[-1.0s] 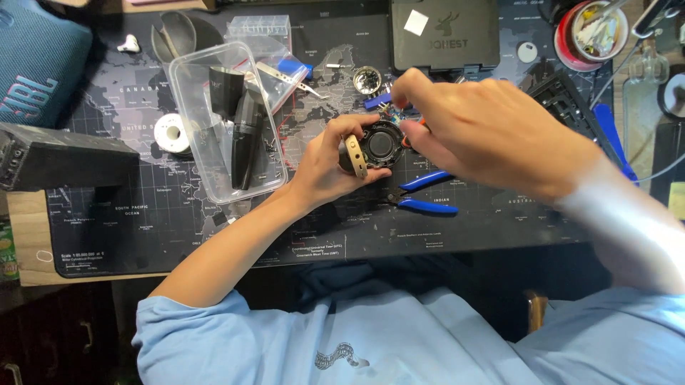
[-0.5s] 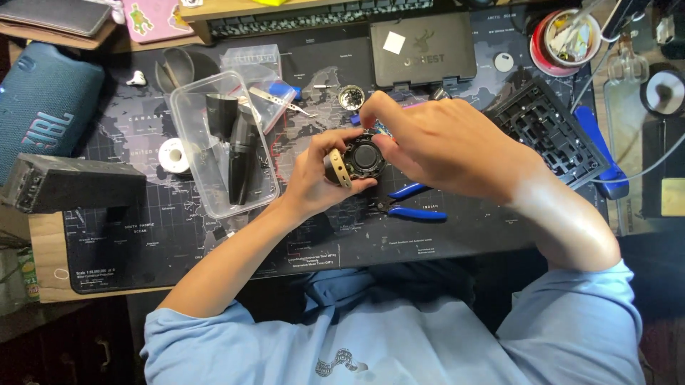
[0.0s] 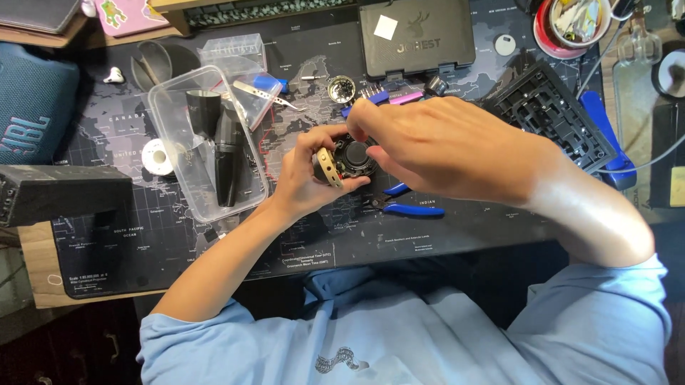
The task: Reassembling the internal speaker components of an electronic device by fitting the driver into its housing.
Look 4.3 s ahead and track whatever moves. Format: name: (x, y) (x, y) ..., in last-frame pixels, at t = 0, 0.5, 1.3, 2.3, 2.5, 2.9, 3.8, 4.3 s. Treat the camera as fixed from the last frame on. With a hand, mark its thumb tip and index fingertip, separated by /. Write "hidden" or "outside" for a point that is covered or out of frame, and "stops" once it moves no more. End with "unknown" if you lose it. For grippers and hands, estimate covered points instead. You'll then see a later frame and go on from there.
right hand: (376, 156)/(374, 136) (404, 154)/(369, 154) (381, 155)/(371, 124) (377, 160)/(377, 139) (382, 161)/(381, 140) (390, 158)/(383, 139) (395, 156)/(377, 134) (377, 156)/(377, 134)

